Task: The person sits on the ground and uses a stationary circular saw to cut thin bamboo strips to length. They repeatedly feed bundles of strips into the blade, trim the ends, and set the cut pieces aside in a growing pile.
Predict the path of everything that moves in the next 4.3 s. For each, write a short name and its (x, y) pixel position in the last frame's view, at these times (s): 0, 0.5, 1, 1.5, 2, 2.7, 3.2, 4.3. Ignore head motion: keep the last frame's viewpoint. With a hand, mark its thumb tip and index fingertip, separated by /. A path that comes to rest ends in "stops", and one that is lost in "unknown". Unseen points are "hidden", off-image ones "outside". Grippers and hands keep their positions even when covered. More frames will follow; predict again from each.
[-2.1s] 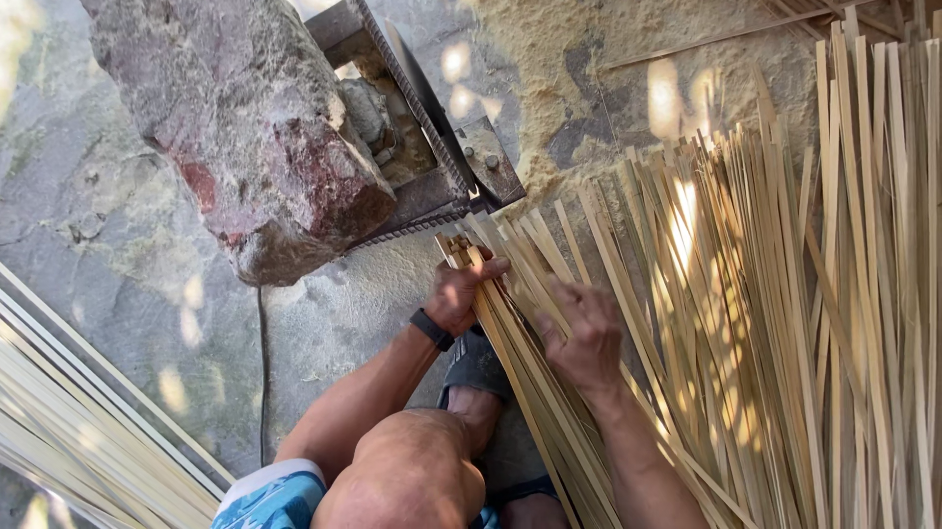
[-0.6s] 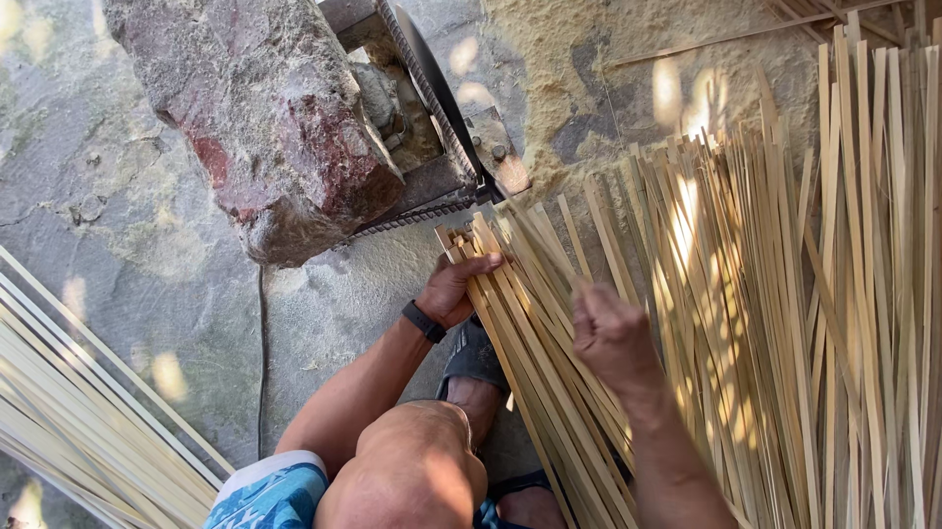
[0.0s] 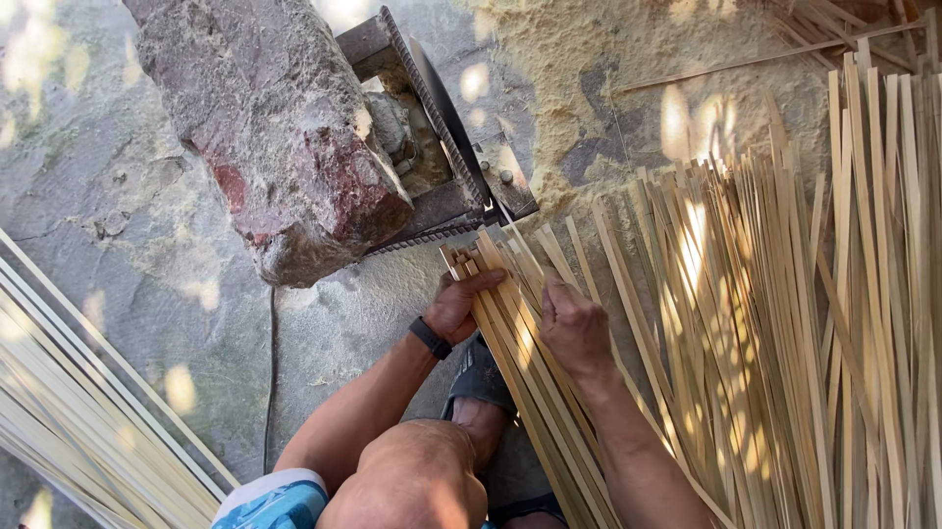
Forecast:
right hand: (542, 291)/(544, 267) (530, 270)/(527, 244) (542, 284)/(540, 270) (563, 306)/(560, 297) (533, 288)/(532, 268) (544, 331)/(549, 306) (521, 268)/(524, 244) (514, 247)/(516, 248)

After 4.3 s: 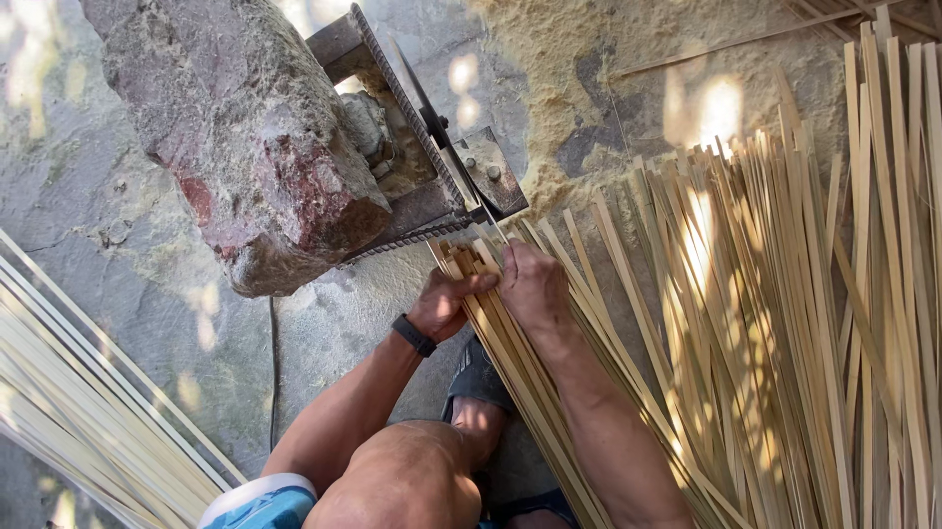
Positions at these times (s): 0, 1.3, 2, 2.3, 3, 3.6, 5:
bundle of bamboo strips: (527, 385) (528, 397) (537, 401) (519, 405) (530, 395) stops
right hand: (502, 246)/(505, 246) (530, 318)/(529, 308) (532, 334)/(539, 321) (530, 297)/(530, 279) (524, 319)/(529, 300) (530, 283)/(532, 275) (505, 256)/(509, 248)

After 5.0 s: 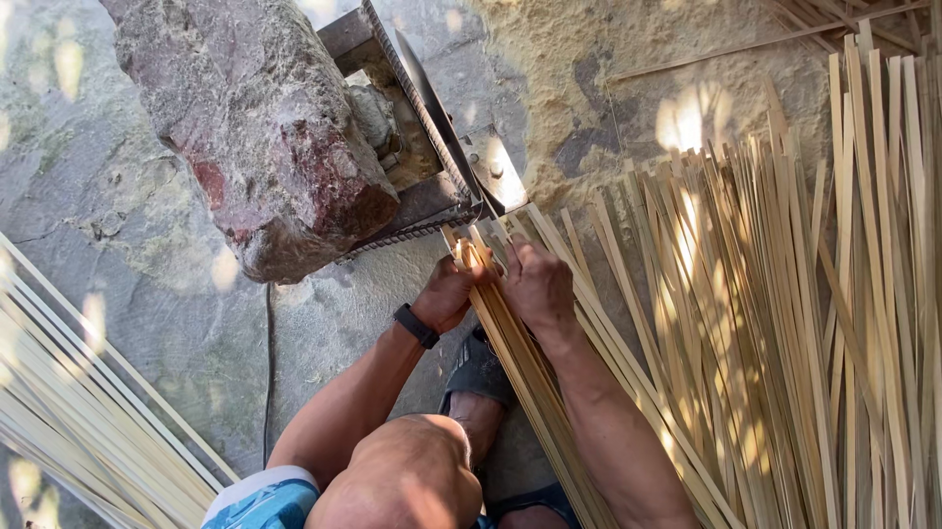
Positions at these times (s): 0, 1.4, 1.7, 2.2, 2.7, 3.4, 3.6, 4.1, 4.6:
right hand: (508, 250)/(512, 243) (536, 288)/(532, 278) (509, 246)/(507, 241) (530, 320)/(531, 299) (503, 244)/(506, 240) (516, 254)/(519, 250) (517, 256)/(516, 247) (531, 309)/(527, 293) (508, 239)/(509, 230)

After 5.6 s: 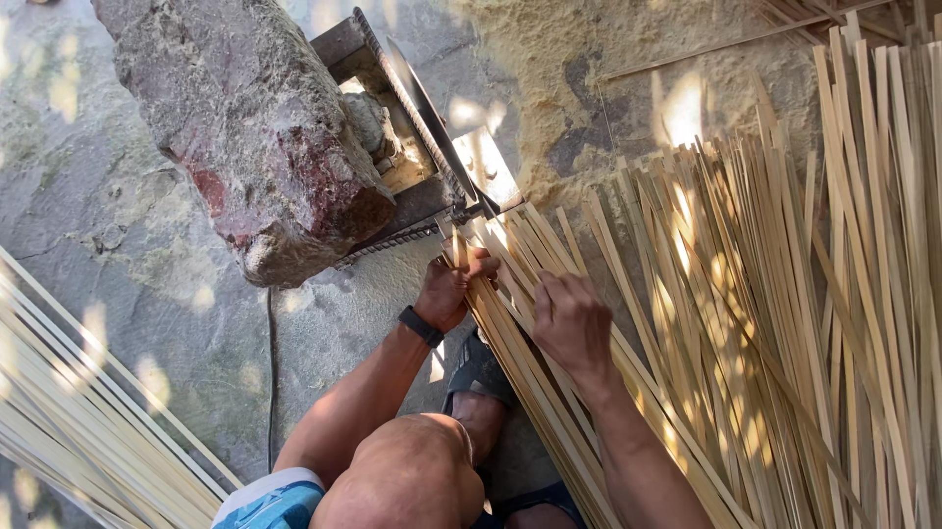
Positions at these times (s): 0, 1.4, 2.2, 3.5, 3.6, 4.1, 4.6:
bundle of bamboo strips: (536, 382) (515, 384) (544, 385) (537, 384) (534, 379) (536, 380) (532, 372)
left hand: (482, 258)/(485, 249) (459, 281)/(468, 267) (495, 261)/(500, 255) (487, 265)/(493, 252) (481, 269)/(491, 254) (492, 260)/(495, 261) (481, 265)/(490, 252)
right hand: (534, 284)/(536, 268) (561, 308)/(560, 291) (547, 320)/(552, 294) (528, 306)/(531, 278) (529, 293)/(530, 267) (514, 252)/(515, 261) (514, 260)/(514, 256)

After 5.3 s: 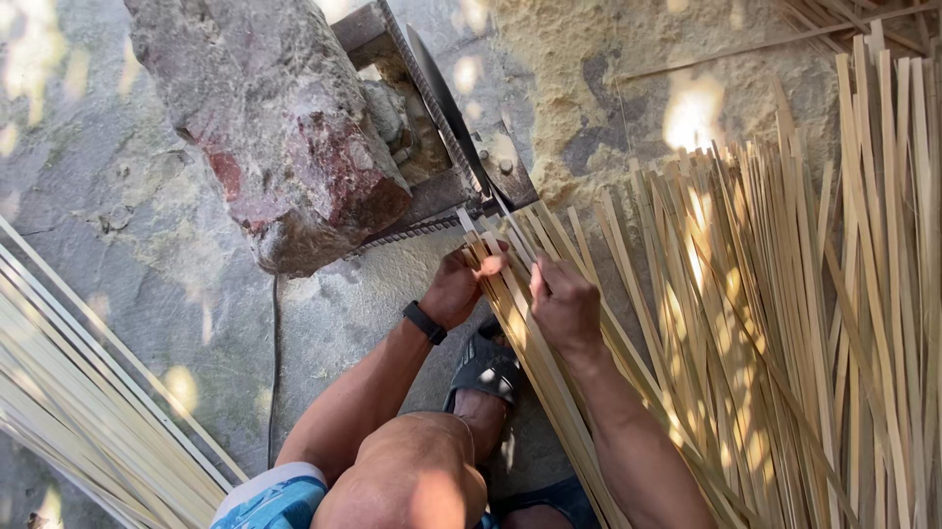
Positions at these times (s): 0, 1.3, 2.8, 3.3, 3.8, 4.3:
left hand: (502, 261)/(506, 249) (510, 279)/(506, 275) (486, 270)/(504, 261) (504, 264)/(503, 255) (487, 265)/(497, 257) (524, 281)/(520, 270)
right hand: (535, 273)/(535, 259) (540, 324)/(541, 307) (538, 298)/(538, 283) (524, 253)/(528, 246) (528, 260)/(531, 250) (542, 323)/(544, 311)

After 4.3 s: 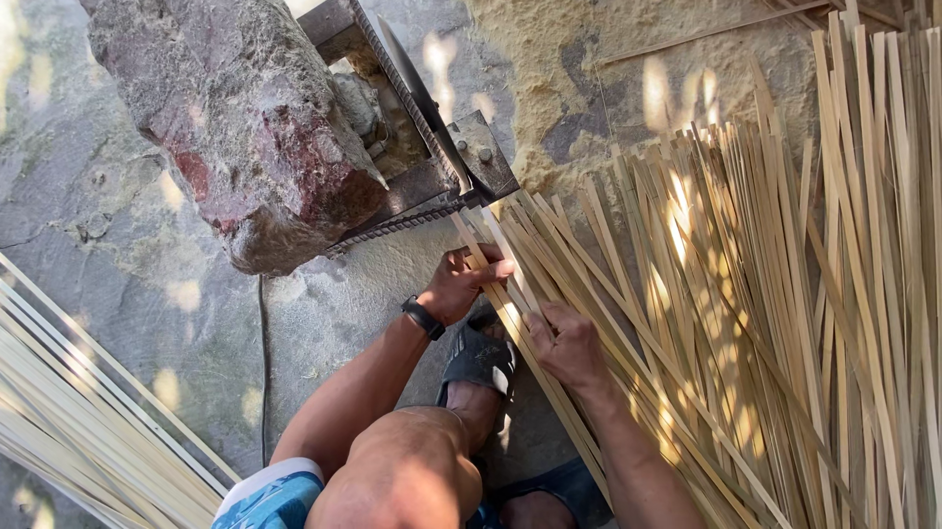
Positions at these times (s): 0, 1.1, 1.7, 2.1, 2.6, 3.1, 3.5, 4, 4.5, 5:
pile of bamboo strips: (760, 323) (760, 323) (760, 323) (760, 323) (760, 323) (760, 323) (760, 323) (760, 323) (760, 323) (815, 401)
thin bamboo strip: hidden hidden hidden (564, 334) (584, 338) hidden hidden hidden hidden hidden
left hand: (507, 270)/(503, 259) (487, 285)/(495, 267) (477, 255)/(476, 253) (483, 258)/(486, 250) (493, 260)/(498, 242) (494, 257)/(497, 250) (489, 265)/(499, 248) (502, 244)/(516, 232) (499, 250)/(510, 259) (584, 332)/(629, 297)
right hand: (526, 310)/(529, 298) (516, 247)/(517, 229) (534, 277)/(533, 258) (511, 247)/(511, 241) (531, 269)/(531, 255) (542, 294)/(551, 277) (515, 249)/(513, 242) (540, 305)/(540, 292) (524, 267)/(525, 264) (638, 404)/(681, 346)

